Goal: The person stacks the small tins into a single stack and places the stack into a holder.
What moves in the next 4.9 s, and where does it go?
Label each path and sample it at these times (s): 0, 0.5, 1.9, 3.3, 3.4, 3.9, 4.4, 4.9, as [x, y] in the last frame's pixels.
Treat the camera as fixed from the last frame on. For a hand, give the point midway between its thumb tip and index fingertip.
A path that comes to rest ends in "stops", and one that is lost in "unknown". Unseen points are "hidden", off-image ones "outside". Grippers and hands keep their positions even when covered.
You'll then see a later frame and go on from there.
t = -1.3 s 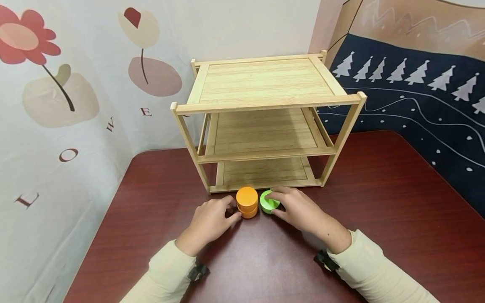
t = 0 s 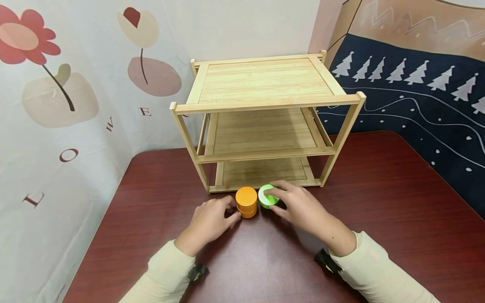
green round tin: [268, 196] [268, 195] [263, 191] [248, 189] stops
right hand: [261, 201] [261, 200] [255, 197] [239, 194] [238, 194] [237, 194] [238, 193] [244, 191]

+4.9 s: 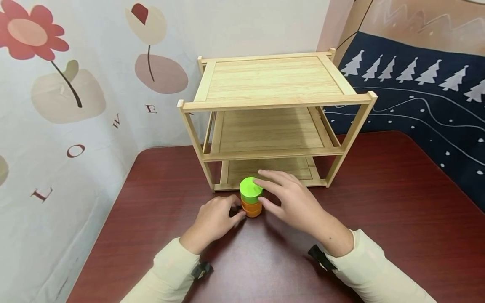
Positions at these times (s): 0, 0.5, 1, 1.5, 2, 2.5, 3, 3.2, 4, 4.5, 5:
right hand: [250, 190] [261, 194] [276, 197] [281, 199] [284, 204] [288, 203] [288, 203] [288, 203] [287, 203] [284, 201] [282, 198]

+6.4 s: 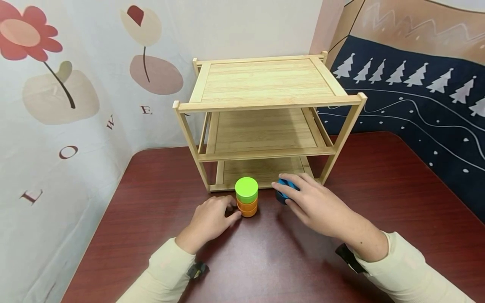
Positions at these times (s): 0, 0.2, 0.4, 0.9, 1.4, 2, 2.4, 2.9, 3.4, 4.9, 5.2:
blue round tin: [286, 190] [284, 189] [282, 188] [278, 188] [273, 187] [268, 187] [264, 185] [260, 183] [256, 182] [246, 181] [246, 181]
right hand: [272, 194] [270, 193] [268, 193] [264, 193] [260, 192] [253, 191] [249, 189] [245, 188] [241, 187] [230, 185] [230, 185]

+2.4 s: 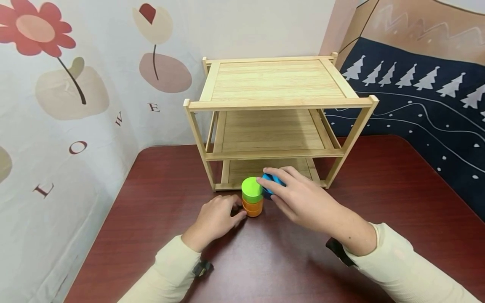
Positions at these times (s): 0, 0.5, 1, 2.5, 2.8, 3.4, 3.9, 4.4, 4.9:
blue round tin: [271, 185] [268, 183] [263, 182] [253, 181] stops
right hand: [257, 189] [253, 187] [248, 186] [238, 184] [237, 184] [240, 182] [249, 182] [259, 179] [264, 178]

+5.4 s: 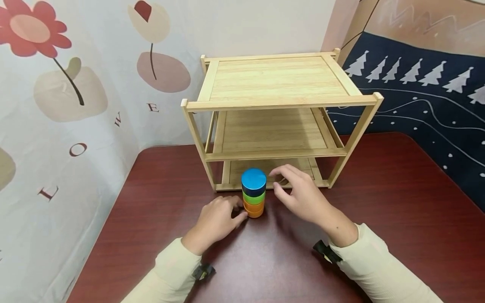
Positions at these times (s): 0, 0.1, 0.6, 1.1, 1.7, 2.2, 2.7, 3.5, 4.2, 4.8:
blue round tin: [254, 182] [254, 182] [254, 182] [254, 182] [254, 182] [254, 182] [254, 182] [254, 182] [257, 181] [264, 180]
left hand: [238, 212] [238, 212] [238, 212] [238, 212] [237, 212] [237, 211] [238, 211] [238, 212] [239, 210] [243, 191]
right hand: [265, 180] [265, 181] [263, 183] [260, 189] [257, 197] [253, 202] [251, 207] [243, 207] [246, 206] [252, 206]

